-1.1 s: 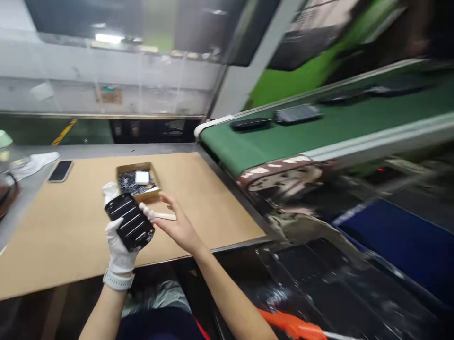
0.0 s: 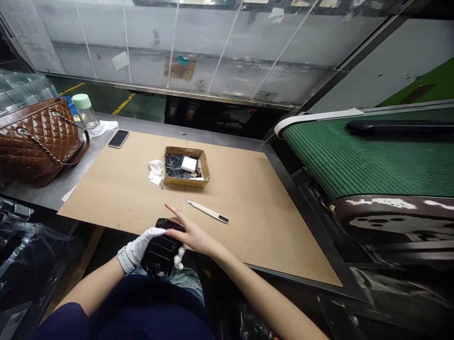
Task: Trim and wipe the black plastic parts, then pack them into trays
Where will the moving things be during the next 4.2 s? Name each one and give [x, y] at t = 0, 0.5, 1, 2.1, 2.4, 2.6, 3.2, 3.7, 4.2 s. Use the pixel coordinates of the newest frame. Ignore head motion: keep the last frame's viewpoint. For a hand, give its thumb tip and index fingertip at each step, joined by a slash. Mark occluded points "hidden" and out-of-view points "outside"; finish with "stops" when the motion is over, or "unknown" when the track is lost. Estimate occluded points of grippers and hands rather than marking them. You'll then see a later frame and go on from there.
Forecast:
black ribbed plastic cover: [162, 248] [162, 209] [145, 209] [129, 196] [145, 210] [151, 217] [157, 223] [158, 228] [158, 228]
silver utility knife: [208, 212] [208, 212] [208, 212] [195, 207] [184, 205] [163, 220] [164, 221] [171, 225] [169, 224]
left hand: [165, 230]/[182, 251] [141, 208]/[154, 200] [143, 205]/[153, 196] [107, 186]/[134, 178] [127, 195]/[150, 189] [136, 206]/[165, 202] [143, 213]/[164, 203] [142, 214]/[168, 206] [144, 214]/[170, 206]
right hand: [166, 232]/[164, 203] [168, 217]/[174, 205] [167, 211]/[165, 207] [191, 208]/[197, 205] [187, 211]/[185, 197] [165, 218]/[165, 193] [159, 226]/[159, 202] [168, 230]/[168, 207] [167, 225]/[164, 202]

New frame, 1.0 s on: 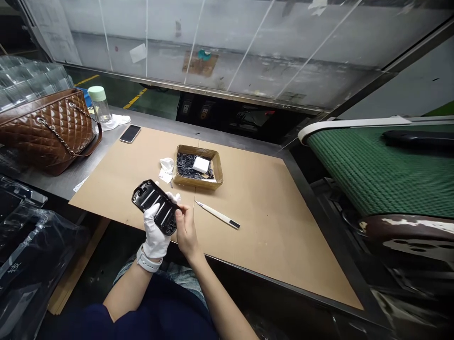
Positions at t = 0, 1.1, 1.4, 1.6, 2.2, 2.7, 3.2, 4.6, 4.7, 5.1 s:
black ribbed plastic cover: [156, 207] [141, 193] [158, 208] [164, 217] [170, 223] [172, 228] stops
silver utility knife: [219, 215] [208, 209] [199, 207] [181, 222] [182, 223] [192, 228] [189, 227] stops
left hand: [155, 203]/[165, 195] [120, 181]/[146, 174] [140, 191]/[163, 187] [149, 204]/[178, 202] [157, 211]/[178, 203] [157, 212]/[182, 206] [159, 213]/[185, 207] [165, 210]/[181, 206] stops
right hand: [179, 211]/[176, 207] [202, 210]/[208, 207] [200, 214]/[198, 198] [179, 218]/[180, 193] [172, 226]/[173, 202] [182, 231]/[185, 208] [181, 226]/[181, 203] [181, 224]/[176, 203] stops

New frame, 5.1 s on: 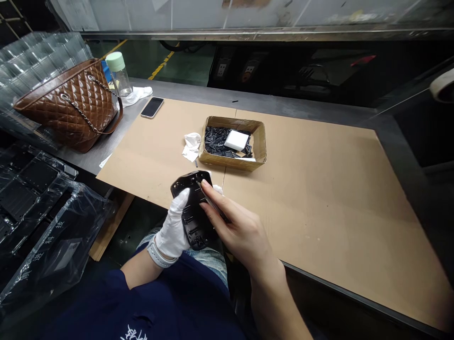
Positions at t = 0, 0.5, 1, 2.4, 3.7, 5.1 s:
black ribbed plastic cover: [195, 210] [197, 208] [194, 209] [194, 209] [188, 174] hidden
silver utility knife: [215, 208] [233, 207] [201, 201] [200, 197] [234, 198] [234, 198]
white sponge block: [237, 140] [237, 140] [237, 140] [237, 140] [238, 135] [215, 128]
white wiping cloth: [192, 145] [192, 145] [192, 145] [192, 145] [192, 145] [177, 159]
left hand: [187, 189]/[209, 186] [186, 187]/[211, 189] [186, 197]/[199, 188] [190, 200]/[200, 189] [191, 176]/[189, 177] unknown
right hand: [204, 205]/[198, 182] [217, 203]/[214, 188] [201, 204]/[195, 181] [202, 206]/[193, 183] [232, 138]/[240, 129] [177, 178]/[164, 169]

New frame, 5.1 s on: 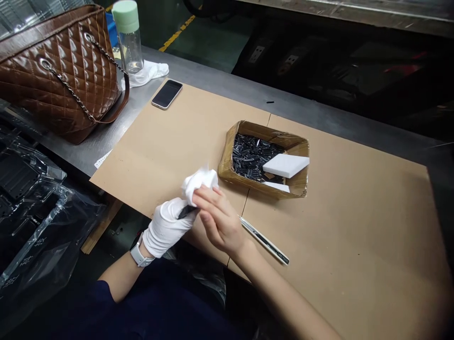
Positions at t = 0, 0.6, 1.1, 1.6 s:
black ribbed plastic cover: hidden [170, 199] [174, 202] [182, 210]
white sponge block: [286, 165] [286, 165] [286, 165] [275, 165]
white wiping cloth: [199, 183] [186, 185] [220, 149] [220, 149]
right hand: [198, 214]/[180, 197] [189, 194]/[174, 185] [249, 155]/[251, 140] [253, 165]/[271, 154]

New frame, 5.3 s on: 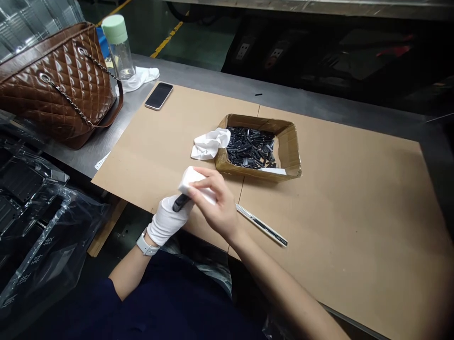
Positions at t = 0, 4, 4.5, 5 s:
black ribbed plastic cover: [182, 201] [112, 239] [138, 235] [267, 285]
white sponge block: [196, 185] [268, 139] stops
left hand: [192, 201]/[192, 206] [97, 220]/[105, 220] [136, 244]/[133, 235] [252, 290]/[240, 270]
right hand: [191, 185]/[192, 186] [162, 258]/[157, 242] unknown

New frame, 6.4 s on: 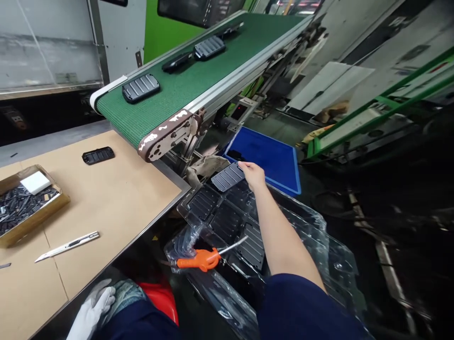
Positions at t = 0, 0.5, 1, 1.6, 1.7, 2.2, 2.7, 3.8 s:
black ribbed plastic cover: [228, 177] [217, 186] hidden hidden hidden hidden hidden hidden
black ribbed plastic cover: [98, 155] [98, 155] [98, 155] [90, 190] [70, 230] [9, 288] [16, 292] outside
silver utility knife: [69, 246] [69, 246] [69, 246] [69, 246] [69, 246] [69, 246] [69, 246] [52, 249]
left hand: [113, 288]/[112, 285] [124, 275]/[124, 277] [133, 257]/[133, 254] [49, 251]/[53, 234] [20, 255]/[39, 234] outside outside outside
right hand: [237, 160]/[237, 163] [218, 172]/[223, 168] [120, 198]/[109, 190] [66, 197]/[72, 201] [34, 237]/[43, 242] outside outside [32, 270]/[51, 257]

